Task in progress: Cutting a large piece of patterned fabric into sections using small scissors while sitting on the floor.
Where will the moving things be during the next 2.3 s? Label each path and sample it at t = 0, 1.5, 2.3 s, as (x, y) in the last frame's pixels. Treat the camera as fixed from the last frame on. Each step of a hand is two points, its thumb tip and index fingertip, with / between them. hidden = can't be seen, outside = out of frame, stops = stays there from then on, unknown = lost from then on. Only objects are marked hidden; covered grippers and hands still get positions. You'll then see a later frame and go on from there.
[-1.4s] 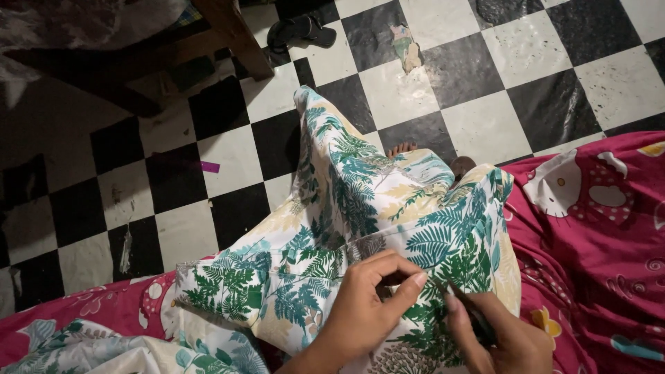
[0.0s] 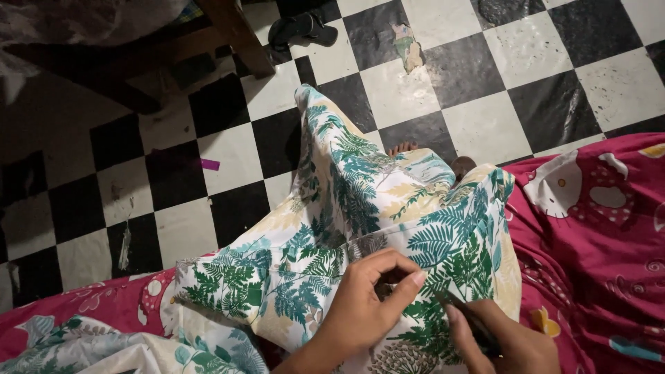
right hand: (454, 322)/(457, 320) (452, 320)/(453, 316) (462, 311)/(461, 308)

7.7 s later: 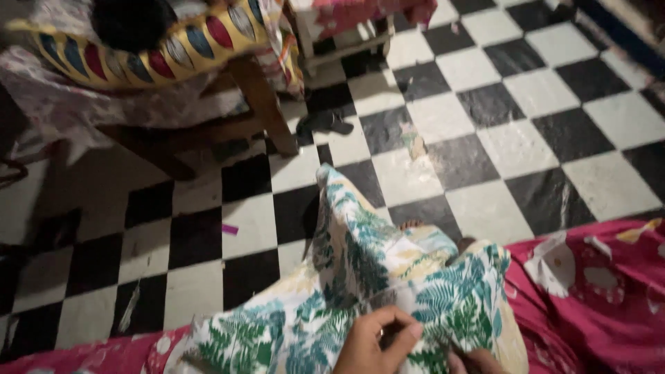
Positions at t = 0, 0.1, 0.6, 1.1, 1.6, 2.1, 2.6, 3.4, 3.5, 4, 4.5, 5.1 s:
white fern-patterned fabric: (364, 296) (366, 298) (372, 294) (374, 296) (399, 288) (399, 285) (390, 292) (390, 292) (390, 292) (389, 292) stops
small black scissors: (467, 359) (468, 368) (461, 370) (481, 367) (546, 339) outside outside outside outside outside outside outside
left hand: (416, 331)/(417, 337) (416, 329)/(418, 335) (417, 327)/(420, 335) (412, 333)/(413, 337) (403, 333)/(405, 340) (429, 335)/(430, 337) (425, 331)/(423, 331) (427, 332)/(428, 336) (426, 332)/(427, 336) (427, 332)/(427, 336) (425, 333)/(426, 337) (419, 334)/(423, 336)
right hand: (457, 364)/(458, 351) (457, 369)/(461, 352) (449, 368)/(452, 370) (469, 362)/(472, 354) (531, 333)/(536, 334) outside outside outside outside outside (483, 364)/(473, 364) outside

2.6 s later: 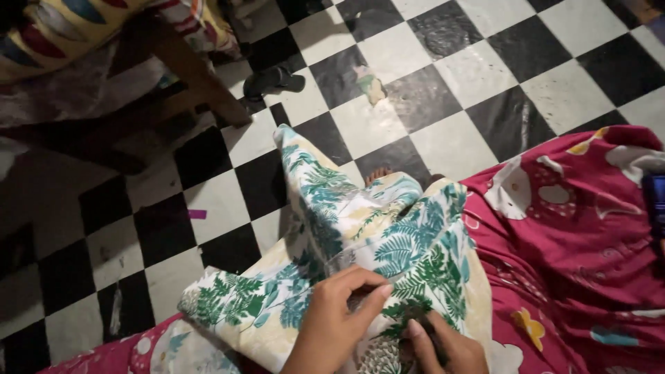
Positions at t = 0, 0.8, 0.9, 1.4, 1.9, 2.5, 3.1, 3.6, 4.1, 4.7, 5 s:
small black scissors: (427, 333) (428, 326) (428, 326) (426, 326) (479, 317) (423, 327) (459, 325) (423, 330) (430, 325) (454, 343) (445, 338)
right hand: (415, 333)/(409, 332) (413, 328)/(410, 335) (413, 328)/(410, 337) (412, 329)/(408, 334) (451, 311)/(443, 311) (412, 332)/(411, 338) (433, 320)/(425, 324) (410, 335)/(410, 341) (413, 325)/(408, 321) (452, 324)/(448, 310) (484, 316)/(468, 324)

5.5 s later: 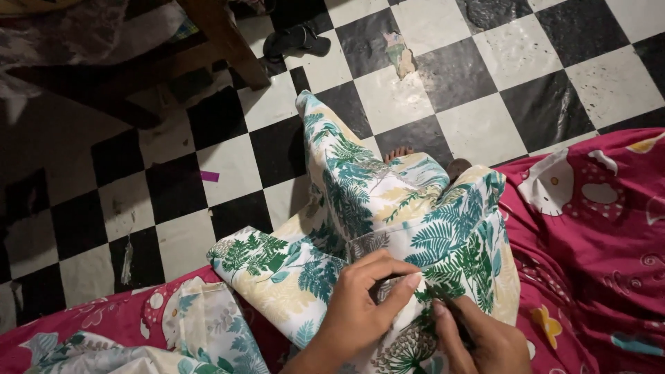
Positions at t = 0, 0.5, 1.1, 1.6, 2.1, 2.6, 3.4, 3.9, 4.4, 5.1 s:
white fern-patterned fabric: (370, 240) (368, 240) (368, 240) (368, 240) (368, 240) (371, 240) (361, 227) (364, 229) (363, 230) (376, 239)
small black scissors: (454, 316) (450, 314) (450, 314) (450, 315) (463, 313) (474, 313) hidden hidden (494, 277) (470, 308)
left hand: (414, 283)/(420, 277) (413, 280)/(417, 282) (412, 279)/(417, 282) (413, 278)/(418, 281) (420, 282)/(425, 279) (416, 279)/(420, 283) (419, 270)/(420, 272) (428, 272)/(426, 271) (418, 266)/(415, 267) (418, 282)/(418, 276)
right hand: (441, 320)/(436, 310) (436, 317)/(434, 316) (437, 320)/(434, 312) (437, 318)/(435, 315) (453, 309)/(446, 310) (438, 306)/(452, 276) (447, 253)/(446, 258) (519, 238)/(495, 249) (476, 276)/(472, 266) (434, 295)/(440, 284)

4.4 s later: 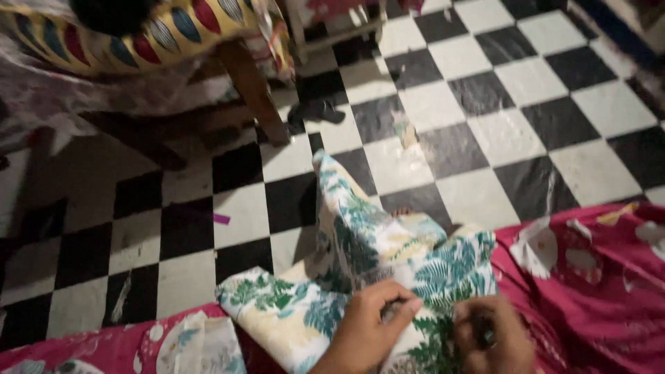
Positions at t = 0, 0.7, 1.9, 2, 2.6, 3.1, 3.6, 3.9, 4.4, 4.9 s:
white fern-patterned fabric: (369, 270) (380, 279) (376, 280) stops
small black scissors: (482, 328) (461, 354) (444, 359) (444, 360) (453, 364) (444, 362) (462, 364) (450, 366) (465, 363) (451, 366)
left hand: (416, 305)/(413, 308) (415, 318)/(415, 316) (409, 318)/(413, 319) (410, 317)/(413, 319) (406, 321)/(413, 317) (406, 319)/(413, 320) (407, 323)/(413, 323) stops
right hand: (467, 327)/(463, 316) (429, 340)/(434, 330) (437, 362)/(442, 363) (438, 362)/(442, 362) (438, 364)/(437, 363) (432, 362)/(432, 362) (445, 361)/(443, 357) (437, 367)/(436, 365) (446, 360)/(446, 355) (436, 367)/(437, 367)

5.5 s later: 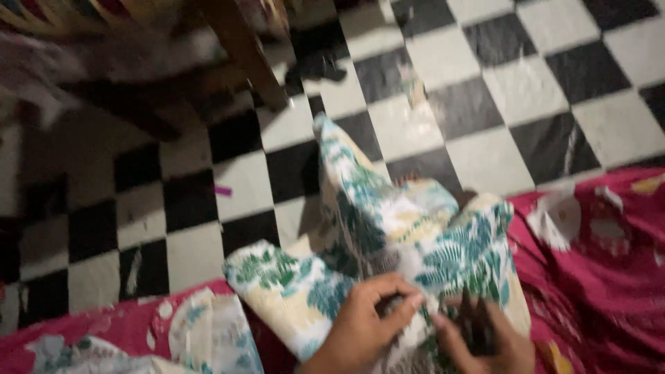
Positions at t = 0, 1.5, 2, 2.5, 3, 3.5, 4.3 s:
left hand: (416, 307)/(420, 308) (431, 306)/(424, 310) (430, 312)/(427, 313) (432, 311)/(429, 313) (435, 314)/(428, 316) (434, 316)/(428, 319) (384, 316)/(385, 311)

